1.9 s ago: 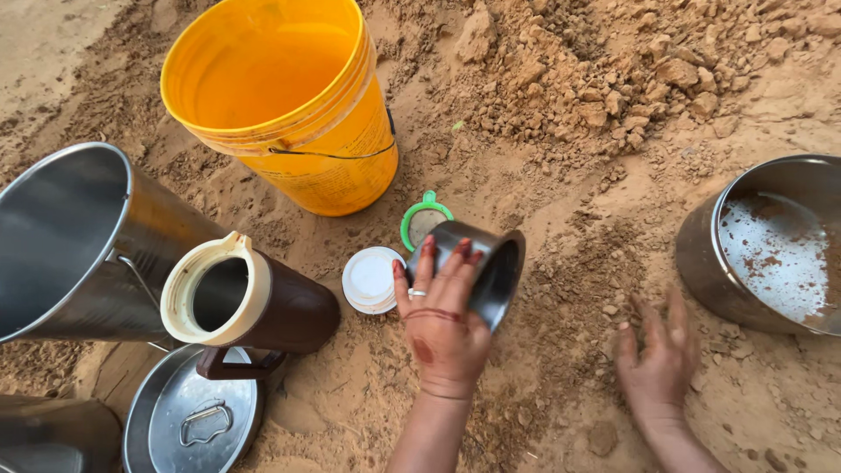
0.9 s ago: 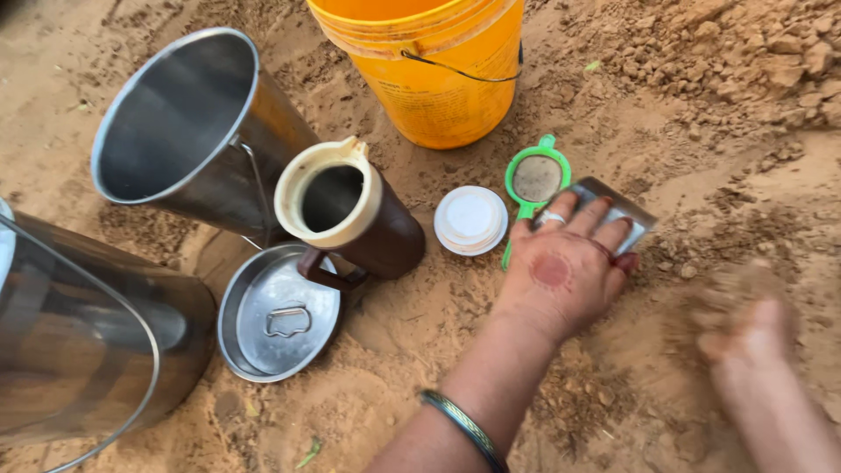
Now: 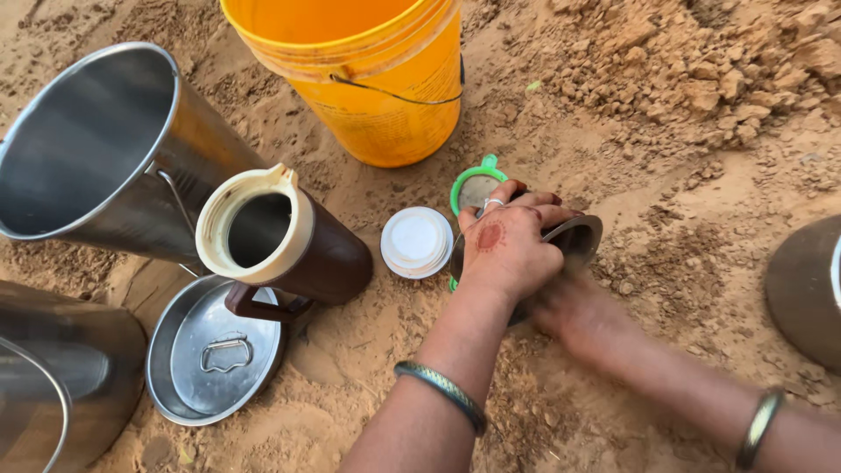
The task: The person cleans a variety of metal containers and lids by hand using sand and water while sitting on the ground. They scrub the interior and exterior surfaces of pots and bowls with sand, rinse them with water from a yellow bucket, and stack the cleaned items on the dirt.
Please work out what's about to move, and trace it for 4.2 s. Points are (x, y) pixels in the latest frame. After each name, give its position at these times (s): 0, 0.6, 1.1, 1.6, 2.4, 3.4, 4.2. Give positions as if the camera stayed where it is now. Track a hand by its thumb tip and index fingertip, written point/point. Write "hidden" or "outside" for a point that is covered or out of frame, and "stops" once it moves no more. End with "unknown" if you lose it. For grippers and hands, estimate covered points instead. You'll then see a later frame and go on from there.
left hand: (551, 251)/(578, 216) (549, 251)/(572, 227) (542, 251)/(573, 228) (547, 254)/(572, 228) (536, 250)/(563, 222) (534, 236)/(555, 214) (529, 237)/(563, 212)
right hand: (552, 326)/(524, 306) (554, 320)/(528, 294) (544, 309)/(530, 281) (553, 347)/(521, 304) (523, 311)/(509, 275) (500, 345)/(496, 304) (540, 347)/(516, 302)

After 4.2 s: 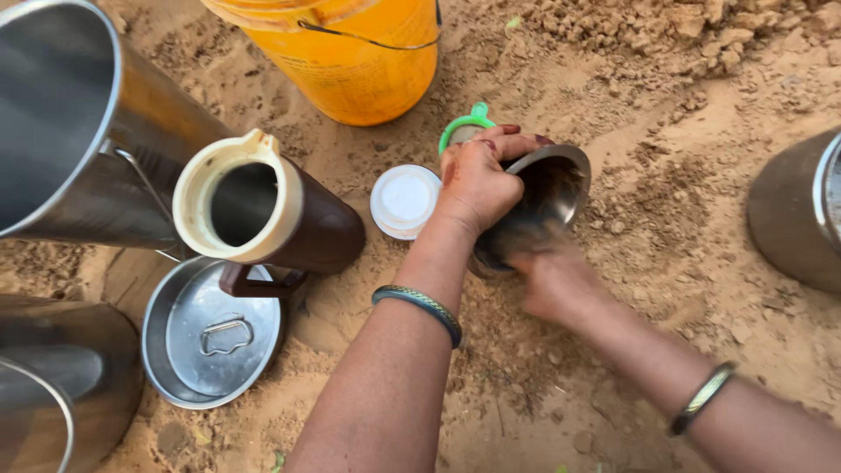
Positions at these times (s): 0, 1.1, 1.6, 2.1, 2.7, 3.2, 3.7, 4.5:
small steel pot with flared rim: (526, 210) (522, 208) (521, 204) (524, 218) (530, 211) (538, 201) (534, 192) (345, 391)
left hand: (514, 178)/(548, 150) (521, 183)/(554, 155) (520, 163)/(534, 136) (557, 180)/(560, 162) (564, 181)/(569, 163) (560, 176)/(562, 156) (515, 182)/(521, 146) (304, 433)/(272, 374)
right hand: (529, 290)/(504, 249) (526, 246)/(516, 211) (507, 264)/(508, 221) (544, 246)/(528, 218) (531, 275)/(515, 236) (504, 283)/(494, 240) (505, 276)/(499, 244) outside/(400, 453)

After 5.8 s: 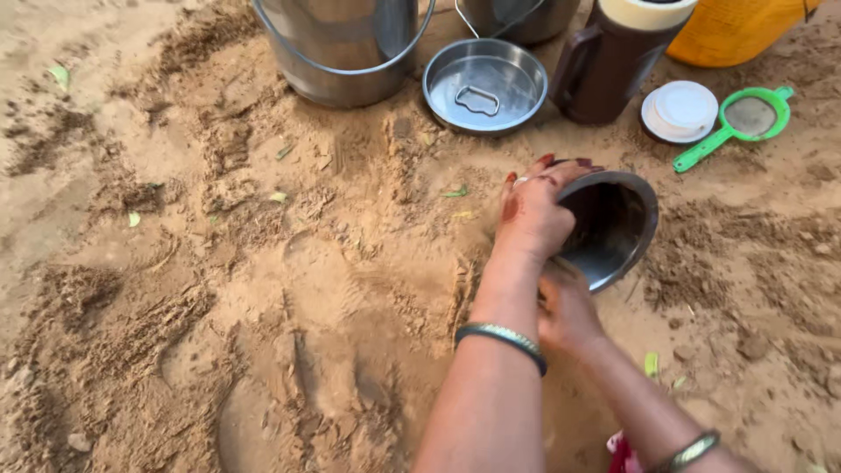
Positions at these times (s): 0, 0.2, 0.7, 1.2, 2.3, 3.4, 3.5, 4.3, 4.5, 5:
small steel pot with flared rim: (591, 229) (602, 233) (641, 220) (624, 228) (645, 219) (648, 218) (649, 216) (657, 220) (656, 214) (649, 219)
left hand: (555, 212)/(591, 176) (562, 208)/(596, 171) (653, 182)/(641, 174) (663, 182)/(650, 176) (672, 169)/(659, 164) (690, 185)/(685, 176) (692, 185)/(687, 176) (689, 181)/(684, 170) (675, 173)/(667, 163) (690, 184)/(676, 175)
right hand: (522, 300)/(523, 274) (542, 304)/(545, 284) (593, 302)/(575, 280) (602, 314)/(583, 250) (598, 269)/(588, 224) (625, 313)/(596, 276) (639, 311)/(609, 273) (603, 279)/(587, 249) (603, 283)/(584, 258) (618, 290)/(597, 246)

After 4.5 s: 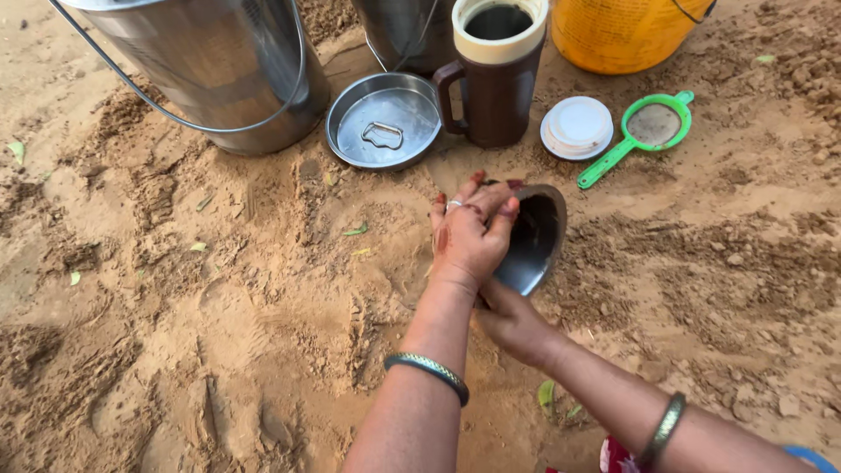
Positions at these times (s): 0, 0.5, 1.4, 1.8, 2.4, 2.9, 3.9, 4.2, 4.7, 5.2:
small steel pot with flared rim: (513, 242) (510, 246) (512, 244) (523, 245) (518, 241) (514, 242) (519, 232) (517, 227) (523, 216) (513, 225)
left hand: (515, 203)/(516, 190) (533, 212)/(530, 200) (519, 201)/(522, 192) (540, 206)/(539, 195) (522, 207)/(526, 195) (522, 199)/(521, 187) (537, 190)/(537, 180) (534, 189)/(535, 181) (545, 181)/(542, 171) (532, 189)/(529, 186)
right hand: (470, 315)/(459, 288) (494, 318)/(472, 274) (515, 341)/(480, 291) (471, 311)/(464, 279) (487, 316)/(473, 293) (488, 324)/(475, 309) (529, 267)/(508, 237) (507, 305)/(482, 265) (470, 297)/(467, 255) (492, 309)/(481, 261)

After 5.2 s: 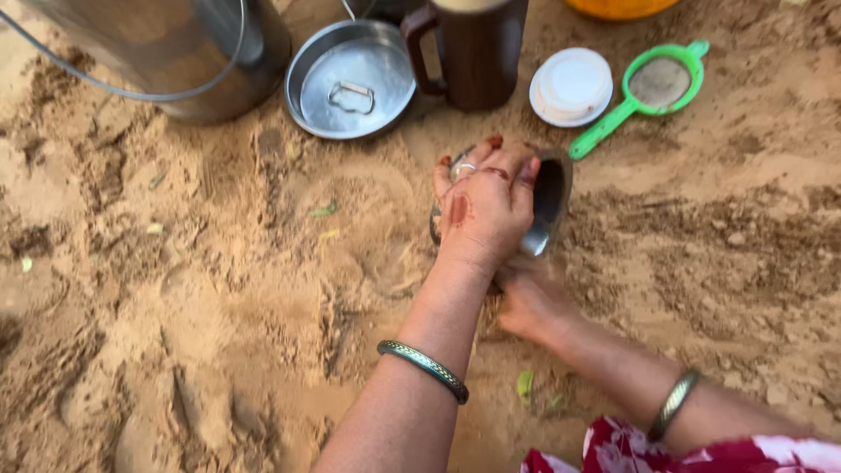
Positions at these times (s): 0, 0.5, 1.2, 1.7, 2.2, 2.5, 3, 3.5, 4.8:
small steel pot with flared rim: (510, 206) (512, 221) (518, 209) (519, 214) (527, 204) (525, 207) (527, 224) (522, 217) (525, 215)
left hand: (532, 167)/(529, 162) (531, 174)/(531, 164) (530, 170)/(530, 157) (531, 167)/(529, 155) (530, 163)/(534, 148) (511, 149)/(513, 137) (548, 168)/(552, 160) (550, 157)/(547, 155) (516, 153)/(513, 142)
right hand: (484, 297)/(473, 244) (506, 291)/(483, 250) (512, 310)/(494, 251) (533, 280)/(510, 231) (466, 273)/(456, 243) (521, 274)/(507, 236) (557, 253)/(526, 219) (553, 267)/(520, 229) (505, 291)/(497, 262)

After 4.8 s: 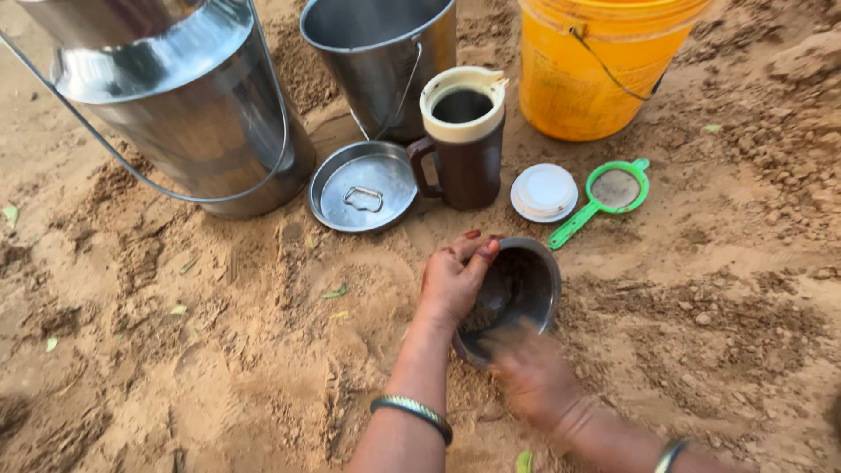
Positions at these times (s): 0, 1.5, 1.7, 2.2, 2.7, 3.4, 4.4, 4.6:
small steel pot with flared rim: (505, 300) (516, 341) (519, 333) (522, 339) (535, 342) (522, 327) (535, 335) (544, 345)
left hand: (492, 248)/(490, 239) (493, 273)/(498, 270) (485, 273)/(491, 272) (481, 282)/(494, 276) (508, 291)/(504, 276) (480, 301)/(477, 274) (485, 312)/(456, 285) (490, 337)/(473, 316)
right hand: (492, 369)/(483, 342) (465, 336)/(470, 334) (475, 298)/(480, 298) (496, 325)/(504, 328) (537, 367)/(540, 354) (465, 320)/(466, 322) (567, 386)/(551, 389) (544, 403)/(497, 392)

